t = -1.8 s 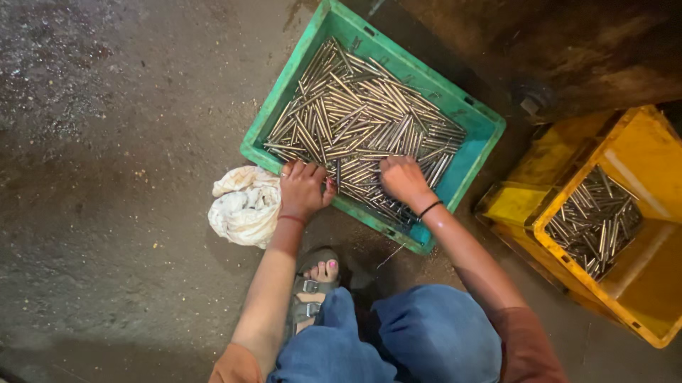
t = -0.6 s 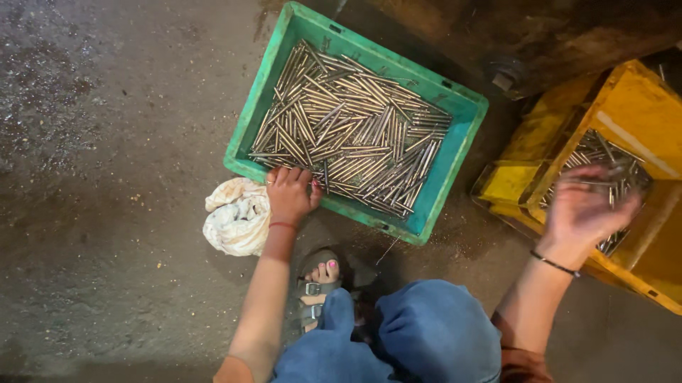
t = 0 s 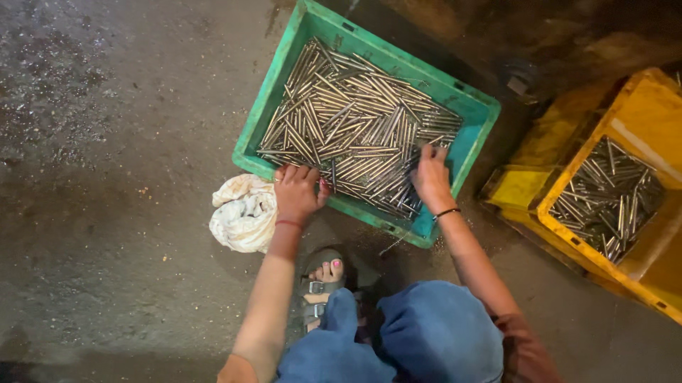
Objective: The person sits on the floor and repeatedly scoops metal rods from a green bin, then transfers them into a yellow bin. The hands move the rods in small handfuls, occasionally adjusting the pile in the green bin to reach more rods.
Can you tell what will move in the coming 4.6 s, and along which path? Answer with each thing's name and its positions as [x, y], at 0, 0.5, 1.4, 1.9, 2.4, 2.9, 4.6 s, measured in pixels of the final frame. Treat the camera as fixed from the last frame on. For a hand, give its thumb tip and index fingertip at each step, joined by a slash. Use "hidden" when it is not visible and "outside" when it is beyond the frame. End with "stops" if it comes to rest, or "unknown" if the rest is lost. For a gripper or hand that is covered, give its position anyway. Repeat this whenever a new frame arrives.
handful of metal rods: hidden [387, 149] [379, 168] [371, 147] [363, 147] [372, 146] hidden
left hand: [325, 180]/[317, 177] [328, 164]/[325, 166] [290, 128]/[304, 134] [330, 129]/[326, 132] [354, 141]/[354, 144] [342, 118]/[336, 120] [448, 143]/[447, 141]
right hand: [419, 169]/[422, 144] [384, 157]/[390, 143] [375, 181]/[382, 176] [364, 153]/[369, 146] [371, 151]/[371, 152] [373, 153]/[373, 142] [507, 153]/[509, 132]

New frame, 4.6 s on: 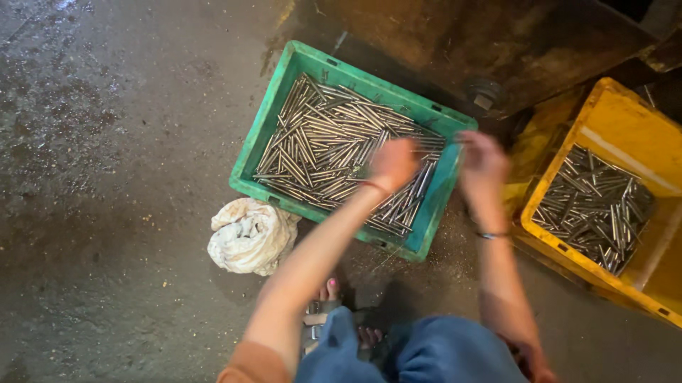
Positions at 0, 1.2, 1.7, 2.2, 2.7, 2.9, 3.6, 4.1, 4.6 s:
handful of metal rods: hidden hidden hidden hidden hidden hidden hidden [342, 183] [352, 200]
left hand: [417, 154]/[417, 153] [311, 166]/[307, 161] [341, 171]/[337, 156] [255, 168]/[233, 153] [254, 171]/[231, 156] stops
right hand: [466, 156]/[463, 137] [354, 173]/[352, 168] [368, 153]/[347, 164] [540, 155]/[509, 136] [332, 175]/[331, 164] [327, 185]/[328, 172] [322, 181]/[320, 177] [343, 183]/[338, 173] [341, 191]/[346, 185]

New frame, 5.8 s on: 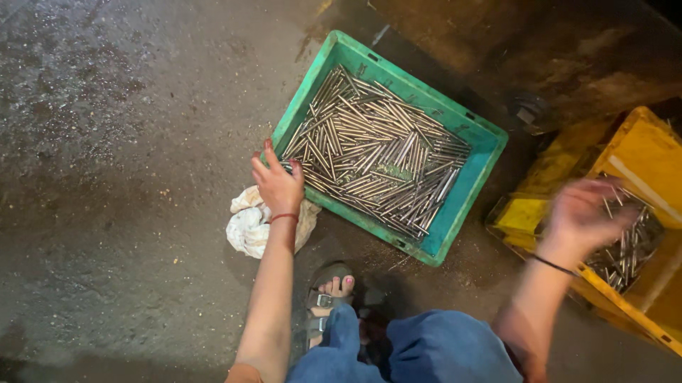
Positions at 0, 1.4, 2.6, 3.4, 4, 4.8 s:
handful of metal rods: hidden hidden hidden [426, 158] [603, 193] hidden
right hand: [627, 204]/[614, 184] [354, 172]/[348, 165] [357, 164]/[357, 161] [424, 162]/[416, 160] [631, 189]/[622, 172] [350, 141]/[350, 113]

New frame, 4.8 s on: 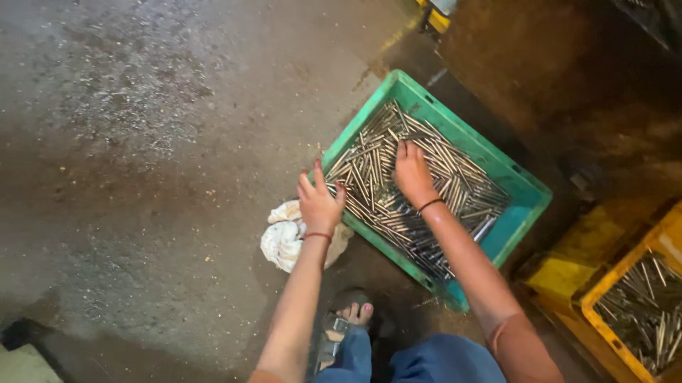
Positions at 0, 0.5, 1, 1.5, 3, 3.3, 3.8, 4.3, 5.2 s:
handful of metal rods: hidden hidden [425, 212] [442, 262] [671, 292] hidden hidden hidden hidden
handful of metal rods: hidden hidden hidden hidden hidden hidden hidden [435, 215] [466, 251]
right hand: [395, 167]/[401, 140] [410, 177]/[414, 175] [423, 221]/[425, 226] [431, 253]/[436, 245] outside [532, 213]/[518, 210] [421, 219]/[431, 208] [435, 221]/[434, 222] [456, 253]/[452, 243]

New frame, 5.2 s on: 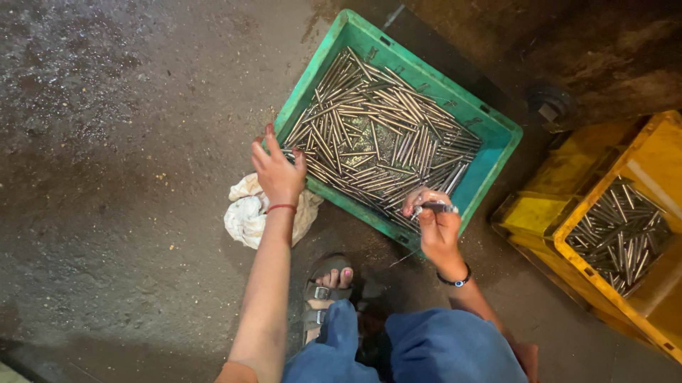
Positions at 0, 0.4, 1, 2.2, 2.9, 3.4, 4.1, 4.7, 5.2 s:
handful of metal rods: [433, 209] [430, 183] [468, 181] hidden hidden hidden hidden hidden hidden
handful of metal rods: hidden hidden hidden hidden [405, 167] [388, 188] [449, 292] [458, 292] [473, 197]
right hand: [423, 212]/[418, 202] [417, 195]/[411, 190] [476, 183]/[473, 180] [382, 188]/[381, 175] [401, 172]/[401, 173] [377, 196]/[373, 194] [442, 264]/[444, 254] [448, 262]/[450, 251] [487, 194]/[483, 184]

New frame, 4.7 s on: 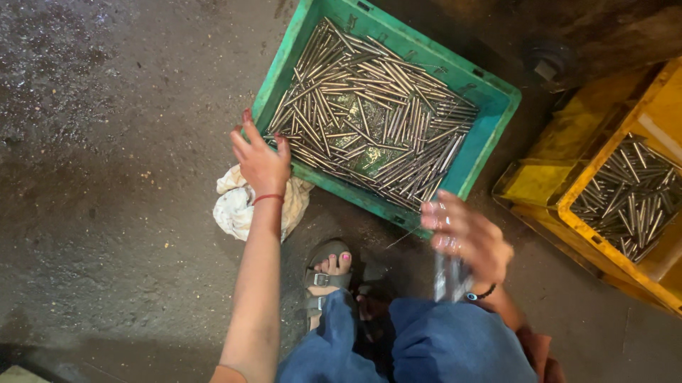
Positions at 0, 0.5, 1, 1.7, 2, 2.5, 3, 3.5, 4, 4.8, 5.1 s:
handful of metal rods: [451, 271] [466, 169] hidden hidden hidden hidden hidden hidden hidden hidden hidden
handful of metal rods: hidden hidden hidden hidden hidden hidden [396, 169] [392, 210] [405, 199] [434, 216] [441, 202]
right hand: [438, 242]/[440, 229] [480, 164]/[475, 154] [553, 150]/[552, 132] [364, 139]/[363, 126] [354, 163]/[351, 143] [355, 160]/[356, 158] [386, 180]/[382, 177] [371, 213]/[371, 205] [386, 202]/[383, 197] [419, 198]/[420, 191] [424, 195]/[423, 184]

